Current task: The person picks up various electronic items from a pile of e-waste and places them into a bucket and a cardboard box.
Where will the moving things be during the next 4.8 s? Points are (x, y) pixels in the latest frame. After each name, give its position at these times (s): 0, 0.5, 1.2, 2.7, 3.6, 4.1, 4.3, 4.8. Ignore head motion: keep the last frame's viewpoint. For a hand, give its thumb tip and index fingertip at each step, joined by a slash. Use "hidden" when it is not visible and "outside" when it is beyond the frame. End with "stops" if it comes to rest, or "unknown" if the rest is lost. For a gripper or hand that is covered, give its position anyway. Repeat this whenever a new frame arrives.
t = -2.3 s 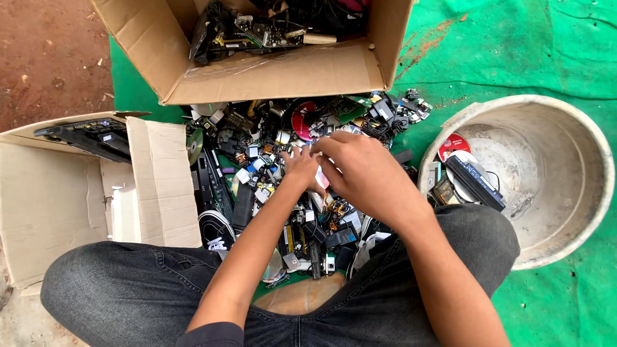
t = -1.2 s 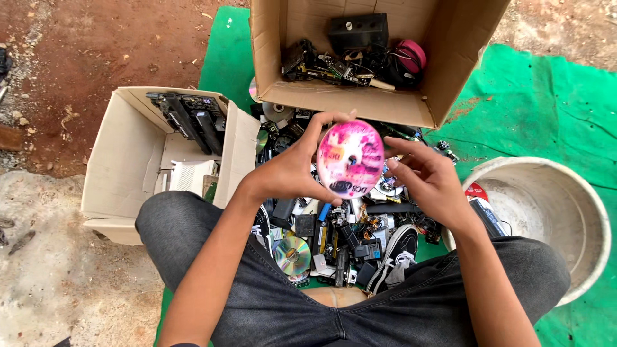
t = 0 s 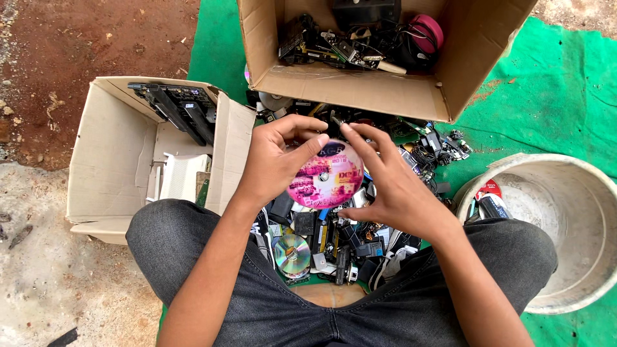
pink printed CD: (324, 175) (327, 180) (359, 148) (500, 206) (491, 206) stops
left hand: (326, 139)/(327, 126) (330, 138)/(329, 130) (343, 134)/(348, 116) (492, 205)/(493, 203) (368, 171)/(373, 169) (301, 168)/(305, 153) (286, 174)/(285, 165) (253, 187)/(253, 156)
right hand: (340, 213)/(344, 126) (330, 218)/(338, 133) (354, 192)/(388, 110) (487, 217)/(507, 209) (420, 156)/(414, 139) (342, 162)/(340, 152) (316, 166)/(313, 160) (280, 216)/(276, 211)

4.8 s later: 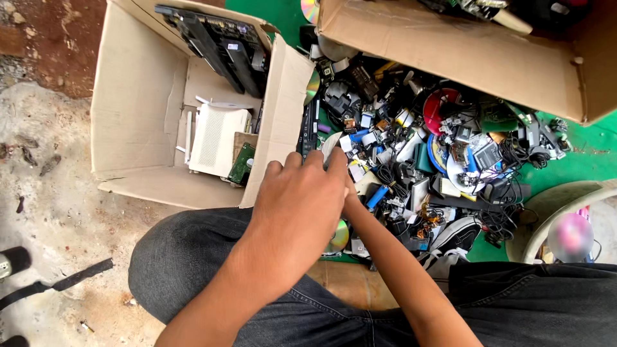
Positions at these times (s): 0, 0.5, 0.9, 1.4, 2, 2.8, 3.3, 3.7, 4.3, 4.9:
long black laptop battery: hidden hidden (337, 205) (585, 290) (564, 249) (525, 209) (529, 204) (542, 186) (422, 118) (257, 64)
left hand: (330, 198)/(334, 156) (321, 198)/(331, 158) (331, 182)/(329, 155) (430, 277)/(446, 187) (448, 230)/(460, 193) (463, 242)/(461, 169) (473, 201)/(438, 181) (442, 205)/(453, 132) (330, 148)/(327, 77) (249, 95)/(237, 68)
right hand: (323, 190)/(319, 183) (315, 207)/(314, 197) (334, 232)/(334, 207) (599, 335)/outside outside (547, 249)/(556, 180) (552, 234)/(560, 179) (573, 234)/outside (520, 128)/(534, 72) (266, 49)/(265, 19)

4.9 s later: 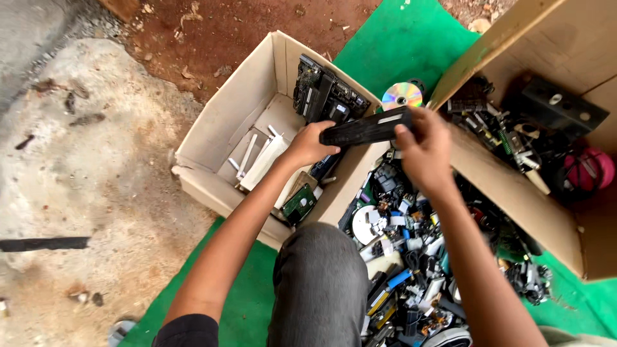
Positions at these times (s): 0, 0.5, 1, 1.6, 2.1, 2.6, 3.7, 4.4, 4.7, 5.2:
long black laptop battery: (368, 129) (327, 125) (329, 120) (343, 131) stops
small metal optical drive part: hidden hidden hidden hidden hidden (489, 267) (553, 304) outside outside outside
left hand: (340, 147)/(336, 122) (324, 136)/(319, 125) (322, 132)/(317, 120) (496, 247)/(490, 221) outside (480, 275)/(488, 267) (548, 309)/(556, 304) outside outside outside
right hand: (398, 126)/(405, 106) (333, 121)/(329, 105) (348, 121)/(342, 111) (523, 274)/(508, 264) outside outside outside outside outside outside

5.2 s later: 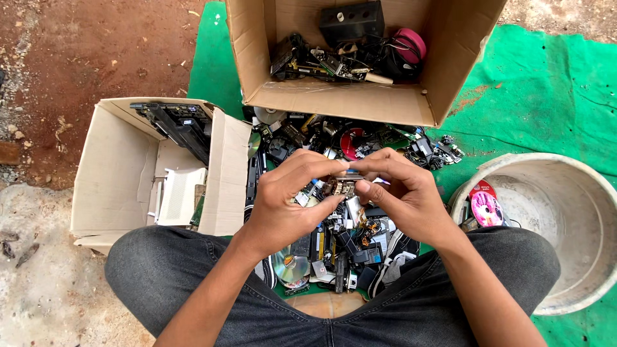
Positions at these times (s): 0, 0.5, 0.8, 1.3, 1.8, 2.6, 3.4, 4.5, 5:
small metal optical drive part: (344, 185) (340, 177) (341, 171) (338, 166) (328, 153) (405, 155) (492, 240) hidden hidden
left hand: (339, 191)/(350, 167) (333, 190)/(335, 153) (324, 170)/(340, 149) (344, 180)/(336, 142) (338, 161)/(328, 131) (401, 169)/(396, 145) (475, 236)/(482, 233) (370, 180)/(371, 178) (298, 197)/(301, 176)
right hand: (361, 186)/(352, 164) (357, 192)/(356, 164) (351, 188)/(357, 144) (346, 183)/(341, 147) (336, 190)/(336, 133) (418, 165)/(414, 145) (486, 250)/(495, 241) (441, 183)/(434, 169) (325, 184)/(320, 179)

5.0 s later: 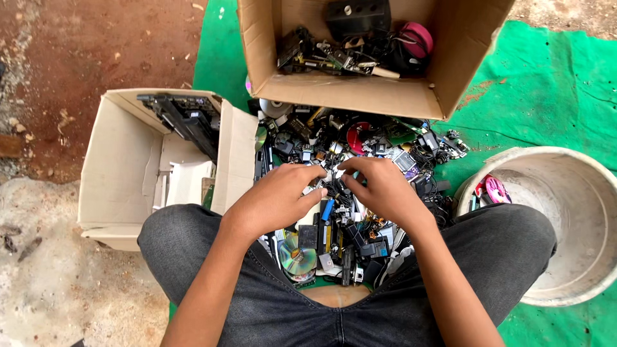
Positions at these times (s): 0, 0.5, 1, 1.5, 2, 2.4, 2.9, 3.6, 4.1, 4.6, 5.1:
small circuit board with blue-tipped ribbon cable: hidden hidden (301, 194) (310, 160) (382, 186) (374, 172) (361, 154) (352, 152) (357, 150) (399, 145) (545, 204)
left hand: (323, 188)/(324, 168) (285, 191)/(285, 183) (285, 199)/(288, 177) (290, 185)/(293, 151) (366, 198)/(381, 167) (368, 192)/(359, 158) (362, 174)/(338, 146) (357, 164)/(346, 136) (353, 171)/(357, 141) (400, 156)/(400, 139) (529, 206)/(544, 197)
right hand: (346, 177)/(340, 172) (310, 193)/(306, 187) (305, 201)/(301, 197) (317, 162)/(305, 160) (404, 178)/(379, 170) (386, 195)/(385, 148) (371, 173)/(372, 193) (367, 187)/(363, 158) (366, 163)/(370, 141) (404, 160)/(408, 143) (542, 211)/(561, 195)

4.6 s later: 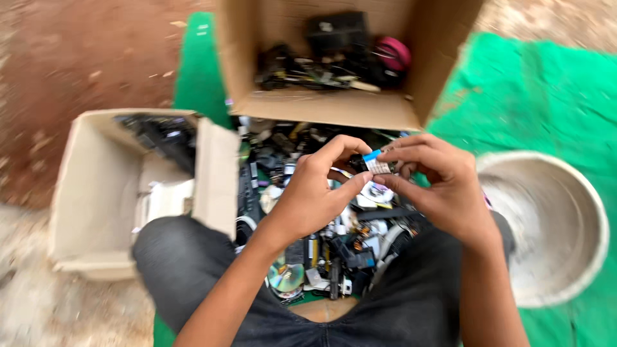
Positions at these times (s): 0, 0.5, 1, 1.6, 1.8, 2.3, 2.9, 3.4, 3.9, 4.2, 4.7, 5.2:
small circuit board with blue-tipped ribbon cable: (371, 163) (523, 209) (480, 238) hidden hidden hidden hidden hidden hidden hidden hidden hidden
black power adapter with bundled cable: hidden hidden hidden hidden hidden hidden (323, 197) (328, 177) (344, 183) (352, 161) (340, 150) (332, 157)
left hand: (372, 175)/(372, 157) (508, 212)/(521, 202) (478, 242)/(485, 229) (440, 187)/(449, 184) (372, 186)/(375, 183) (314, 194)/(324, 182) (302, 203)/(306, 190) (296, 194)/(297, 177) (343, 200)/(338, 178) (317, 167)/(303, 123) (307, 149)/(309, 140) (321, 164)/(320, 143)
right hand: (378, 178)/(381, 161) (520, 216)/(537, 199) (474, 240)/(482, 235) (519, 186)/(519, 174) (449, 175)/(444, 165) (353, 203)/(351, 193) (324, 208)/(324, 191) (322, 182)/(325, 166) (343, 186)/(342, 152) (356, 163)/(358, 137) (351, 157)/(356, 129) (324, 193)/(337, 132)

